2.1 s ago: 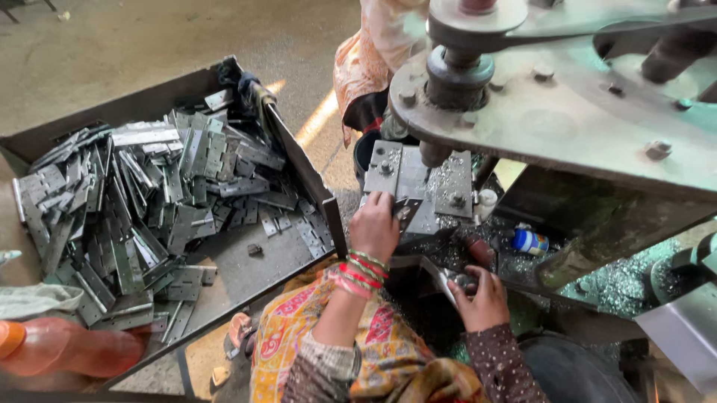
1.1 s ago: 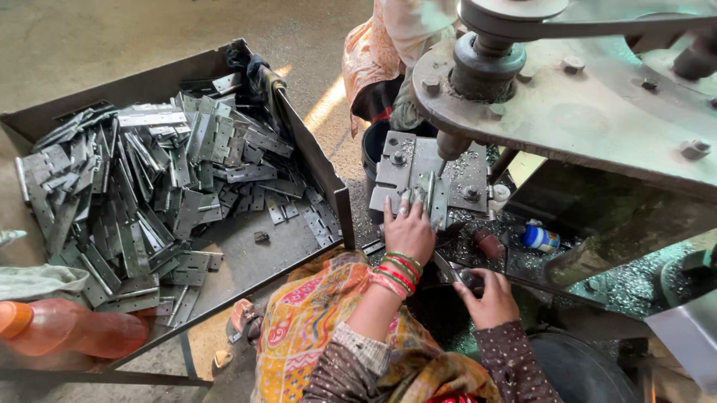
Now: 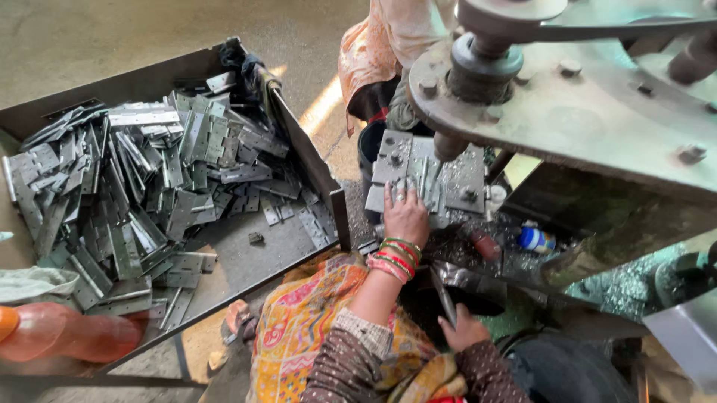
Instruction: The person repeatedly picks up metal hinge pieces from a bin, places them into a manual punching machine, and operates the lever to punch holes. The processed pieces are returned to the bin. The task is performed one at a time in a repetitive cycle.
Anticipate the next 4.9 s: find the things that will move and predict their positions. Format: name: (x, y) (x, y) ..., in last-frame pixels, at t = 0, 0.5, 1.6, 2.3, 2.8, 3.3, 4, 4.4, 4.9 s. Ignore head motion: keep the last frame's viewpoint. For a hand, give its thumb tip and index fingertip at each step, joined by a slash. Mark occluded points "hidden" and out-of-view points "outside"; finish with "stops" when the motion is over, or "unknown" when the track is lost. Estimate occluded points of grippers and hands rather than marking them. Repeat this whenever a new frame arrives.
steel butt hinge: (423, 186) (431, 175) (429, 157) (425, 150) stops
steel butt hinge: (179, 270) (179, 270) (179, 270) (179, 270) (189, 265) (178, 264) (411, 214) (421, 201) (423, 190)
metal machine lever handle: (445, 300) (446, 300) (451, 287) (473, 290) (469, 290) (465, 289) (448, 291) (448, 282) (445, 294)
left hand: (419, 207)/(414, 195) (429, 195)/(425, 183) (424, 184)/(420, 185) (272, 251)/(258, 234) (202, 264)/(182, 258) (201, 269)/(196, 264) (397, 230)/(384, 213) (417, 226)/(415, 215) (416, 218)/(412, 208)
right hand: (439, 317)/(457, 305) (441, 318)/(463, 308) (442, 311)/(464, 303) (457, 306)/(478, 304) unknown

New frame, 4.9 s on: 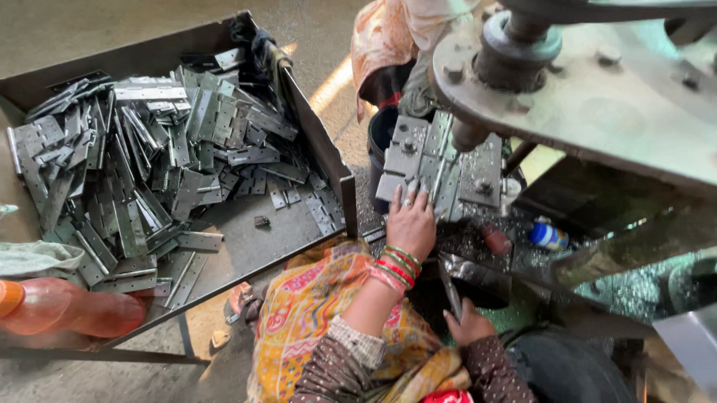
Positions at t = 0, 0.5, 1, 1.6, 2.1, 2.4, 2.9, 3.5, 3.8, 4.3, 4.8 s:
steel butt hinge: (438, 187) (437, 180) (437, 176) (440, 165) (440, 155) (439, 143) (443, 216) (419, 198) (420, 195) (433, 198) (439, 192)
metal machine lever handle: (451, 292) (455, 293) (450, 293) (453, 290) (458, 276) (448, 287) (458, 277) (452, 284) (451, 281) (456, 279) (457, 278)
left hand: (429, 216)/(424, 205) (433, 200)/(427, 184) (435, 199)/(426, 185) (439, 187)/(434, 174) (435, 179)/(431, 175) (430, 177)/(428, 175) (433, 242)/(434, 224) (416, 203)/(410, 193) (433, 206)/(426, 192) (437, 227)/(427, 212) (435, 213)/(430, 201)
right hand: (444, 314)/(463, 303) (447, 308)/(464, 304) (443, 313)/(463, 305) (444, 312)/(468, 306) (448, 304)/(472, 298) (439, 315)/(460, 305) (449, 300)/(473, 296) (442, 302)/(465, 294) (443, 300)/(466, 293) (447, 300)/(466, 295) (448, 305)/(470, 301)

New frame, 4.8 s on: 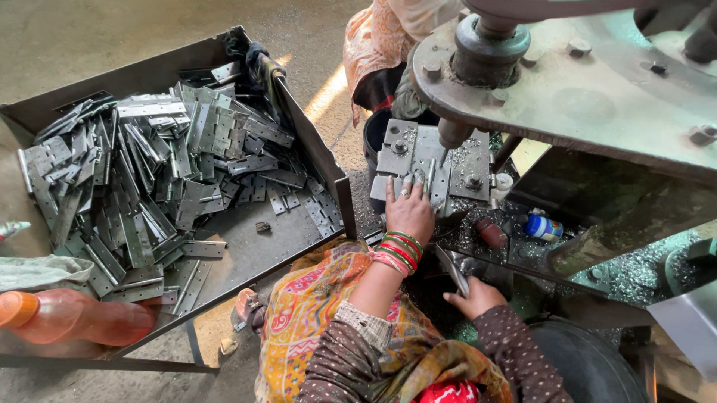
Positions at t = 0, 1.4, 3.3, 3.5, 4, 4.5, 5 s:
steel butt hinge: (430, 187) (430, 161) (427, 143) stops
steel butt hinge: (137, 241) (137, 241) (102, 255) (190, 249) (418, 200) (421, 183) (419, 186)
metal machine lever handle: (454, 272) (448, 288) (459, 267) (464, 277) (452, 278) (452, 274) (451, 282)
left hand: (426, 207)/(421, 196) (425, 189)/(421, 184) (169, 265)/(161, 257) (224, 245)/(222, 229) (430, 232)/(436, 216) (415, 213)/(412, 200) (416, 215)/(412, 208)

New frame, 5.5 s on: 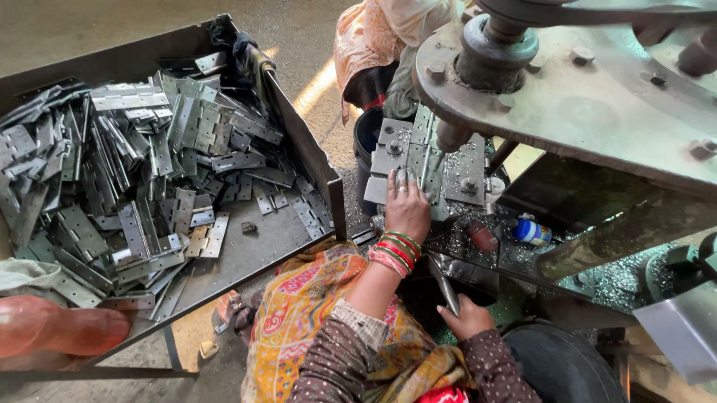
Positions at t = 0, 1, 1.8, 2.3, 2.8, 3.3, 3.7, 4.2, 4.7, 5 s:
steel butt hinge: (425, 175) (431, 157) (427, 147) (428, 203) (428, 198) (402, 196) (417, 199) (426, 189) (428, 180) (427, 171)
metal machine lever handle: (446, 289) (450, 268) (438, 293) (442, 268) (447, 274) (444, 275) (445, 271) (446, 269) (442, 281) (448, 266)
left hand: (421, 195)/(412, 186) (423, 188)/(418, 178) (422, 175)/(417, 175) (418, 232)/(416, 216) (415, 213)/(405, 205) (421, 207)/(410, 193) (415, 222)/(399, 198) (429, 212)/(418, 200) (423, 211)/(414, 199) (426, 196)/(417, 184)
right hand: (437, 305)/(455, 303) (442, 296)/(465, 290) (433, 312)/(453, 305) (451, 278)/(468, 269) (455, 279)/(468, 273) (452, 279)/(466, 272) (451, 281)/(464, 276) (452, 281)/(467, 275) (435, 310)/(455, 292) (441, 294)/(462, 283)

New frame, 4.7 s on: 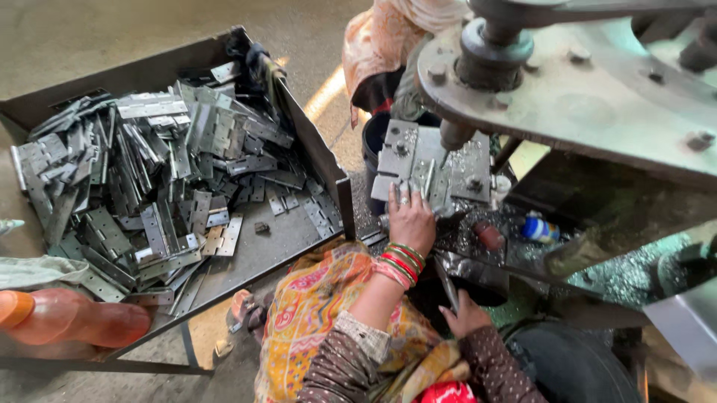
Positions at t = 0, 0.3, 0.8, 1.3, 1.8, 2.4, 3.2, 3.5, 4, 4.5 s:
steel butt hinge: (428, 185) (428, 176) (428, 176) (431, 173) (427, 151) stops
steel butt hinge: (223, 237) (223, 237) (223, 237) (223, 237) (223, 237) (190, 244) (288, 228) (417, 215) (429, 199) (429, 195)
metal machine lever handle: (447, 285) (453, 270) (450, 274) (449, 292) (445, 289) (473, 286) (456, 283) (451, 286) (448, 285) (448, 294)
left hand: (424, 215)/(416, 203) (428, 200)/(419, 189) (425, 200)/(419, 187) (423, 201)/(420, 192) (421, 192)/(418, 184) (238, 248)/(223, 230) (274, 243)/(274, 235) (395, 225)/(389, 214) (422, 227)/(416, 212) (421, 225)/(415, 216)
right hand: (440, 314)/(460, 296) (446, 298)/(468, 288) (446, 297)/(467, 290) (444, 311)/(465, 300) (441, 315)/(459, 304) (460, 307)/(480, 303) (449, 305)/(469, 300) (445, 306)/(465, 301) (443, 308)/(465, 300) (441, 316)/(462, 308)

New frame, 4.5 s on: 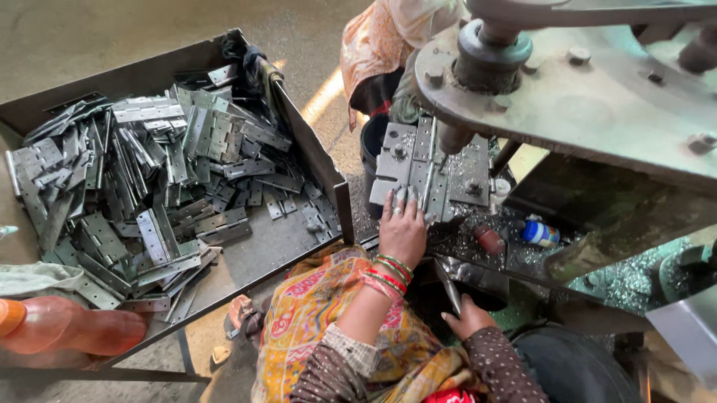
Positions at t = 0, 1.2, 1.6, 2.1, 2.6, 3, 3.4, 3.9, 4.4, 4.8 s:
steel butt hinge: (428, 188) (431, 157) (428, 146) (431, 194) (425, 190) (416, 192) (429, 184) (429, 185) (426, 172) (427, 163)
metal machine lever handle: (449, 288) (450, 284) (445, 290) (453, 271) (443, 265) (452, 268) (453, 268) (449, 280) (447, 284) (445, 292)
left hand: (421, 219)/(415, 211) (425, 191)/(421, 180) (421, 173)/(419, 170) (423, 225)/(420, 209) (433, 200)/(425, 194) (411, 203)/(389, 182) (427, 209)/(419, 193) (422, 205)/(417, 193) (422, 203)/(417, 194) (428, 189)/(421, 184)
right hand: (443, 311)/(464, 301) (444, 306)/(466, 299) (441, 307)/(459, 306) (452, 279)/(471, 270) (452, 275)/(474, 264) (453, 279)/(471, 267) (451, 283)/(468, 274) (447, 300)/(469, 291) (442, 306)/(461, 295) (439, 307)/(458, 302)

